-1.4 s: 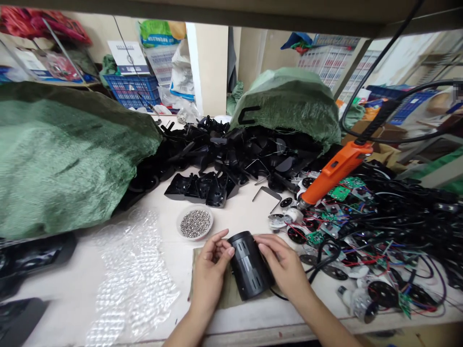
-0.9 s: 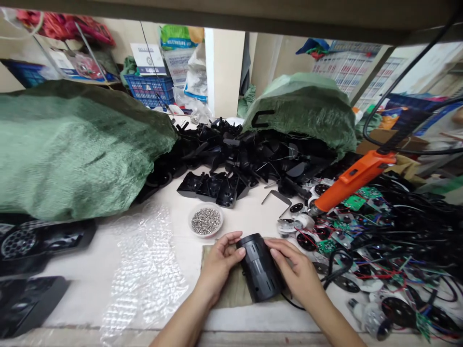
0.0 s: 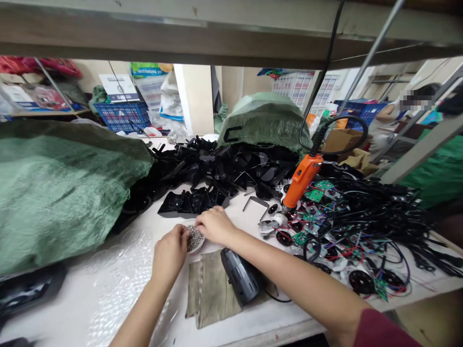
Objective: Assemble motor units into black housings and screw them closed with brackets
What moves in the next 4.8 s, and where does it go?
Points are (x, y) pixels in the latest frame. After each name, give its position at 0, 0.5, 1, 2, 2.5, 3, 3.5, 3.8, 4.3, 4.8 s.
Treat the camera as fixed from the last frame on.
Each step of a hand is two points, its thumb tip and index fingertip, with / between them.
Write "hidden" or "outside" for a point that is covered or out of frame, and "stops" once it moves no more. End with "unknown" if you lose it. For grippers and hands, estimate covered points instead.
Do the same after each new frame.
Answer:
orange electric screwdriver: (302, 180) (302, 180) (302, 180) (302, 180) (302, 180) (299, 216) (271, 241) (261, 232) (280, 230) (283, 224)
left hand: (187, 231)/(188, 236) (241, 292)/(240, 279) (241, 294)/(232, 276) (242, 280)/(226, 264) (240, 254)/(233, 250) (249, 258)/(234, 245) (253, 264)/(235, 244) (252, 261)/(237, 246) (245, 254)/(233, 243) (250, 256)/(232, 241)
right hand: (196, 228)/(199, 223) (272, 273)/(266, 274) (276, 287)/(258, 273) (258, 286)/(258, 262) (297, 217)/(307, 199) (283, 226)/(291, 206) (283, 245)/(269, 231) (267, 232)/(259, 229) (291, 230)/(279, 216) (296, 221)/(283, 214)

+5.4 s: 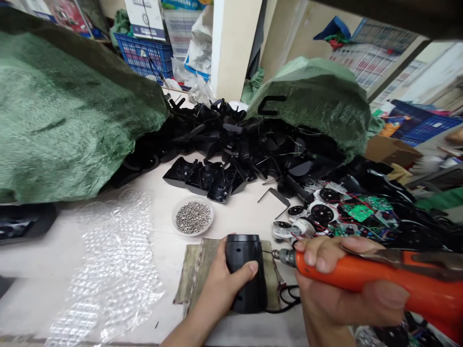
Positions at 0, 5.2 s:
orange electric screwdriver: (380, 279) (372, 294)
left hand: (253, 260)/(240, 238) (260, 268)/(229, 231)

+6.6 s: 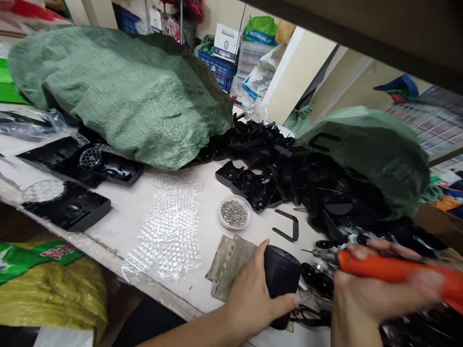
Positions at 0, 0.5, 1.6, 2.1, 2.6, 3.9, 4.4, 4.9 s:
black cylindrical housing with power cord: (281, 284) (273, 279) (271, 275) (279, 273) (265, 279) hidden (255, 252) (261, 256)
orange electric screwdriver: (402, 275) (423, 258) (435, 305) (413, 272) (432, 245) stops
black U-shaped bracket: (295, 227) (295, 227) (295, 227) (295, 227) (297, 227) (322, 327) (296, 279) (272, 268)
left hand: (294, 298)/(264, 240) (280, 276)/(255, 234) outside (299, 284)/(278, 243) (263, 295)/(247, 243) unknown
right hand: (440, 285)/(396, 261) (431, 260)/(386, 233) outside/(413, 284) (405, 269)/(374, 247) (299, 218)/(301, 215) (332, 301)/(320, 293) (290, 285)/(287, 283) (275, 274)/(266, 273)

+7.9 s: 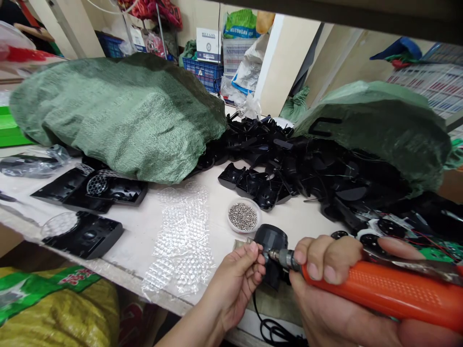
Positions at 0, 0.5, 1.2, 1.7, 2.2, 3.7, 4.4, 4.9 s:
orange electric screwdriver: (387, 289) (396, 198) (381, 210) (378, 232) (381, 242) (345, 224) outside outside
left hand: (257, 246)/(261, 251) (288, 291)/(269, 240) (283, 283)/(270, 239) (282, 281)/(270, 238) (271, 266)/(275, 267) (280, 279)/(267, 237) (254, 216)/(252, 211) (266, 239)/(269, 237)

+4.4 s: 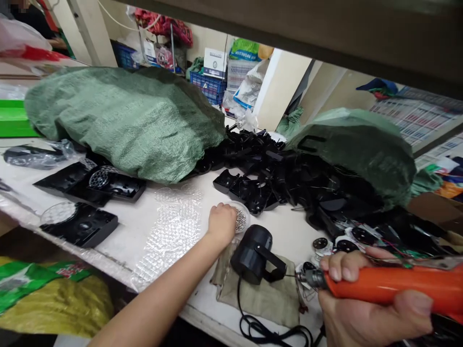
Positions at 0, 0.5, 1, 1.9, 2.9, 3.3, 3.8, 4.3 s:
black cylindrical housing with power cord: (252, 254) (256, 251) (264, 250) (259, 246) (254, 274) stops
orange electric screwdriver: (398, 288) (410, 268) outside outside (416, 284) (397, 276) (382, 281) (373, 275)
black U-shaped bracket: (275, 265) (277, 263) (283, 261) hidden (241, 270) (240, 271) stops
left hand: (244, 217)/(242, 213) (252, 237)/(255, 235) (274, 300)/(290, 273) (290, 289)/(303, 267) (248, 267)/(244, 271) (247, 268)/(244, 270) (245, 268)/(243, 271) (243, 275)/(239, 272)
right hand: (443, 306)/(376, 257) (368, 267)/(355, 252) outside/(417, 296) outside/(417, 291) (408, 290)/(362, 259) (390, 281)/(346, 252) (379, 290)/(338, 262) (394, 288)/(346, 256)

